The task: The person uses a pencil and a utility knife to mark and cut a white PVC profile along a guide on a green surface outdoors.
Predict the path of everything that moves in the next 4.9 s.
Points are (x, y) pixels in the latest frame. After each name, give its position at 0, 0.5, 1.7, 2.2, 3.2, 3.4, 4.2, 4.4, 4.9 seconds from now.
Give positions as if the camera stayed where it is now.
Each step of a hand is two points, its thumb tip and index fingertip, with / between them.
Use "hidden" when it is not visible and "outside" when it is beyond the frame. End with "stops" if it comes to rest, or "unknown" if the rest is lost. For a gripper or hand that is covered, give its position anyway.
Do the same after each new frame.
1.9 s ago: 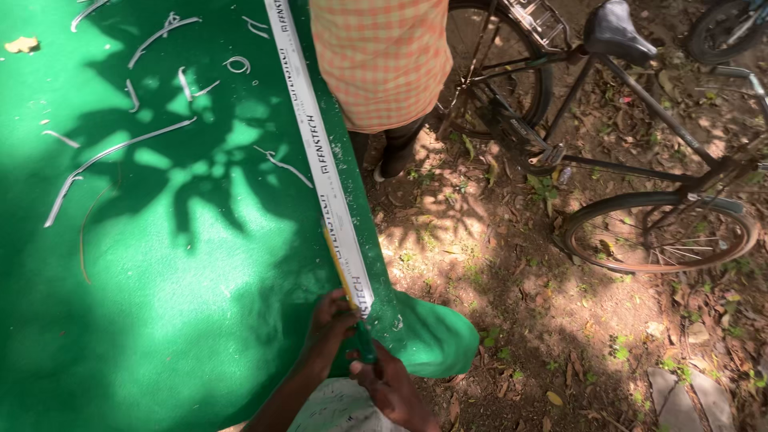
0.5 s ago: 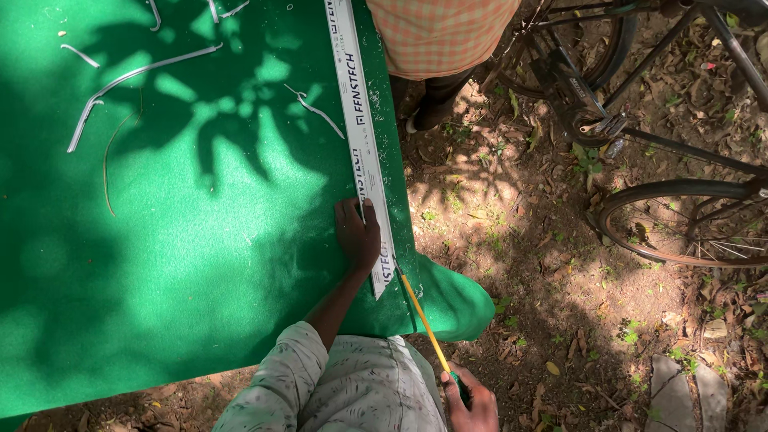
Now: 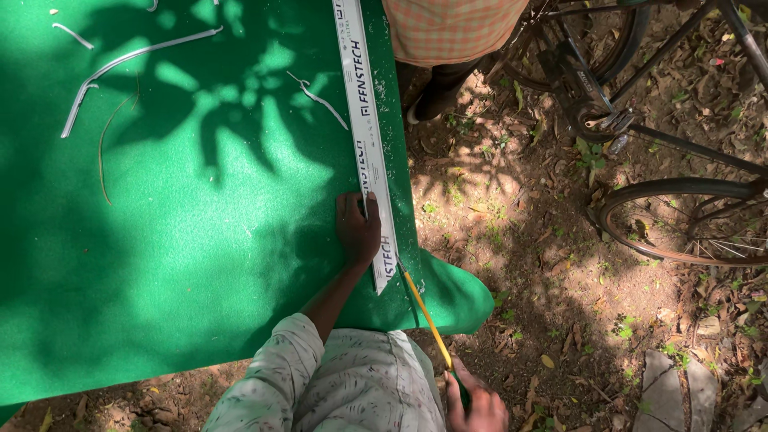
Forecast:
screwdriver with yellow shaft and green handle: (434, 332) (427, 311) (436, 348) (448, 337) (418, 253) (409, 239) (409, 230) stops
long white FENSTECH PVC profile: (367, 130) (362, 141) (372, 160) (368, 163) (357, 129) (367, 132) (359, 153) (357, 155) (358, 161)
left hand: (371, 196)/(365, 200) (369, 195)/(363, 201) (374, 201)/(369, 207) (374, 200)/(368, 205) (377, 211)/(359, 211) (367, 209)/(364, 217) (365, 212)/(360, 218) stops
right hand: (447, 377)/(453, 357) (442, 361)/(447, 339) (450, 393)/(458, 380) (473, 399)/(475, 386) (410, 292)/(422, 277) (394, 292)/(410, 275) (399, 262)/(401, 256) (401, 262)/(403, 256) (407, 262)/(406, 262)

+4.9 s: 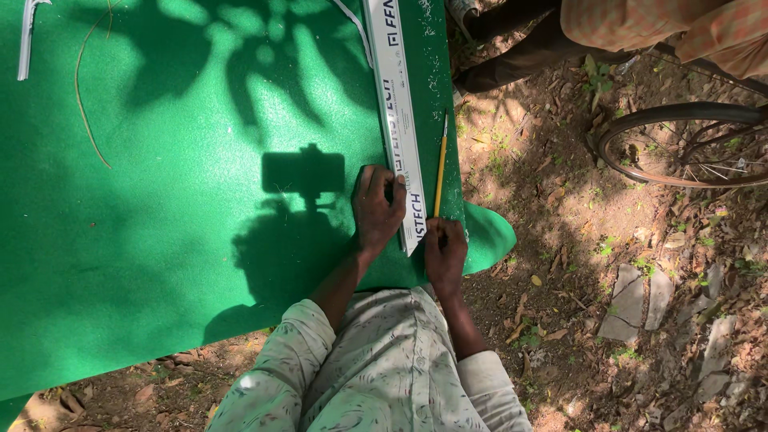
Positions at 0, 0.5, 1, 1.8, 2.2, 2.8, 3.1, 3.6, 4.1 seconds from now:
screwdriver with yellow shaft and green handle: (438, 190) (435, 207) (439, 265) (435, 252) (438, 269) stops
left hand: (400, 179)/(392, 182) (399, 180)/(391, 183) (396, 180)/(389, 183) (408, 190)/(394, 174) (465, 225)/(448, 188) (467, 233)/(457, 190) (468, 234)/(458, 193) stops
right hand: (432, 227)/(430, 226) (430, 237)/(436, 221) (446, 302)/(442, 273) (437, 296)/(443, 259) (442, 309)/(438, 285) (437, 291)/(438, 269) (440, 297)/(441, 275) (441, 305)/(436, 286) (439, 301)/(438, 280)

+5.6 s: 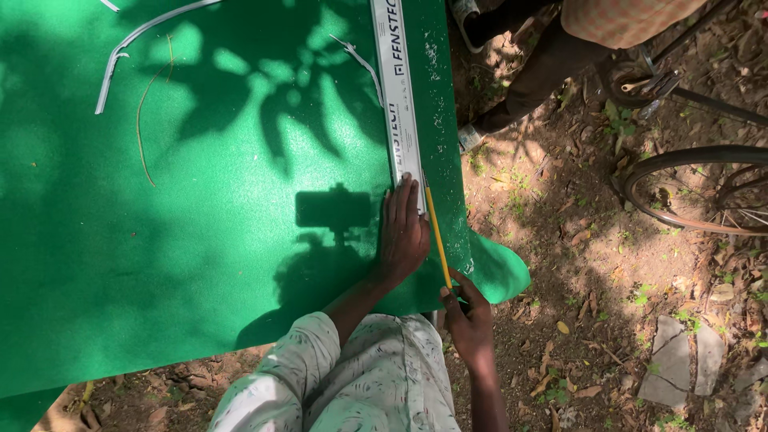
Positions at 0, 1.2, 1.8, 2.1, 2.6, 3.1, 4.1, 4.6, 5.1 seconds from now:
screwdriver with yellow shaft and green handle: (442, 254) (517, 204) (540, 17) (532, 80) (519, 264) (452, 220) (431, 214) (426, 191) (424, 180)
long white FENSTECH PVC profile: (400, 115) (414, 41) (433, 43) (431, 43) (423, 43) outside (400, 37) (407, 30) (409, 33)
left hand: (424, 217)/(411, 183) (447, 175)/(428, 134) (437, 178)/(431, 141) (437, 175)/(428, 141) (439, 163)/(438, 145) (420, 151)/(433, 155) (389, 128)/(387, 119) (400, 131)/(395, 128) (404, 130)/(397, 133)
right hand: (445, 291)/(447, 269) (468, 137)/(465, 126) (470, 16)/(463, 19) (465, 70)/(460, 77) (462, 225)/(461, 225) (435, 196)/(441, 180) (433, 244)/(430, 226) (427, 219)/(422, 198) (422, 209)/(425, 187)

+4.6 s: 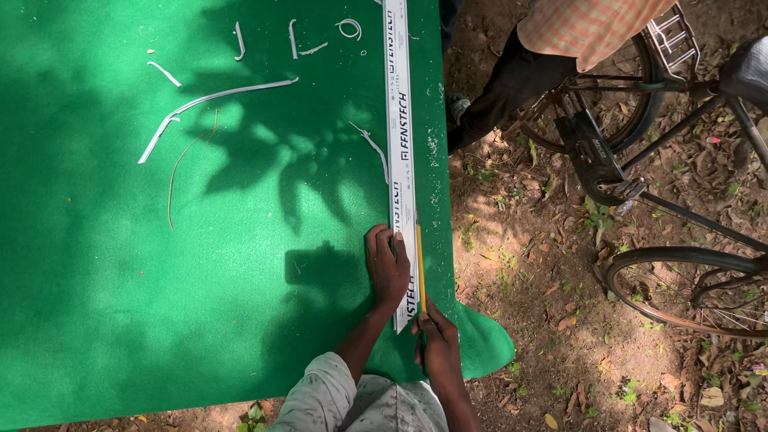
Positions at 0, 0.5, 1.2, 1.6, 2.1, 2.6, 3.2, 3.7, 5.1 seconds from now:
screwdriver with yellow shaft and green handle: (422, 288) (420, 278) (424, 266) (422, 262) (421, 242) (421, 247) (416, 256) (416, 258) (415, 217)
right hand: (425, 315)/(419, 294) (419, 306)/(421, 284) (427, 295)/(429, 273) (424, 288)/(425, 268) (420, 269)/(423, 251) (421, 283)/(425, 260) (414, 280)/(420, 261) (410, 280)/(417, 263) (413, 234)/(416, 219)

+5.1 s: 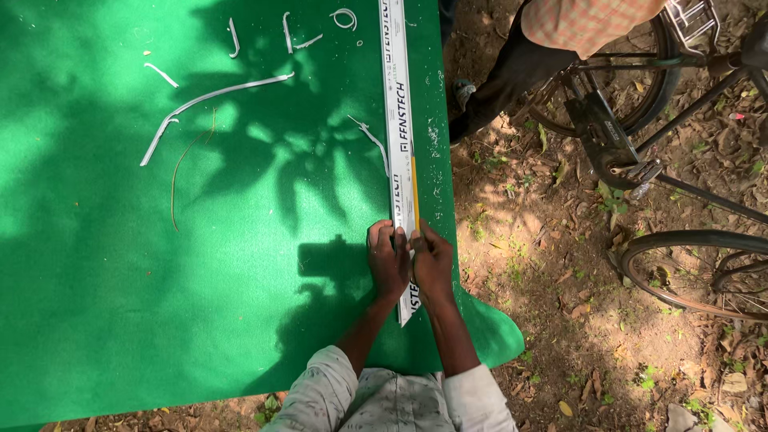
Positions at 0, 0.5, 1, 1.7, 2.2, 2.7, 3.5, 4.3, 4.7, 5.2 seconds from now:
screwdriver with yellow shaft and green handle: (416, 216) (416, 210) (419, 214) (402, 216) (409, 257) (414, 271) (408, 270) (423, 268) (436, 247) (436, 217)
long white FENSTECH PVC profile: (401, 154) (402, 150) (403, 152) (385, 137) (380, 109) (384, 106) (385, 106) (396, 129) (403, 136) (402, 140)
left hand: (399, 229)/(397, 230) (399, 225)/(397, 225) (403, 223)/(396, 226) (388, 235)/(385, 235) (386, 231)/(382, 235) (388, 231)/(385, 234) (387, 232)/(384, 235) (401, 231)/(397, 231) (408, 234)/(405, 237) (406, 236)/(403, 241)
right hand: (415, 233)/(417, 218) (416, 232)/(418, 217) (417, 235)/(419, 214) (407, 251)/(400, 231) (412, 284)/(415, 267) (416, 298)/(418, 278) (410, 303)/(414, 283) (429, 309)/(428, 282) (438, 282)/(445, 260) (439, 251)/(446, 229)

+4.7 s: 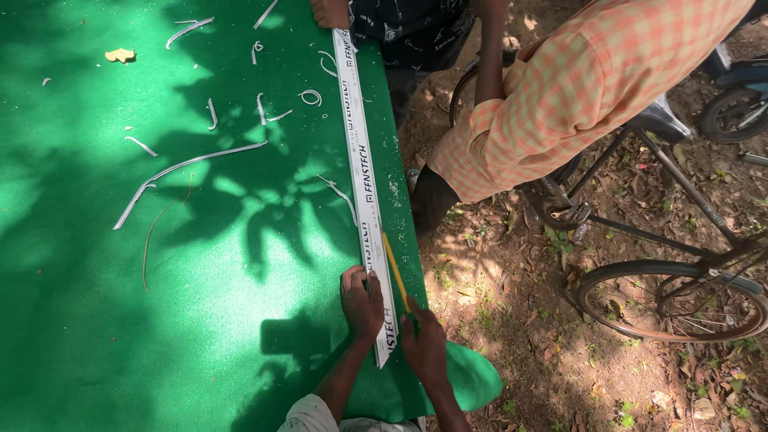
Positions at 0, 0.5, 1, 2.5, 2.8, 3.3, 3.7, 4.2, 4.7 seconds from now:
screwdriver with yellow shaft and green handle: (400, 284) (397, 256) (388, 247) (384, 242) (384, 241) (385, 244) (384, 240) (381, 236) (388, 248)
right hand: (404, 319)/(409, 297) (402, 288)/(408, 267) (395, 284)/(397, 263) (373, 282)/(393, 249) (373, 274)/(392, 246) (388, 269)/(393, 252) (382, 267)/(388, 252) (379, 261)/(384, 247) (387, 269)/(390, 253)

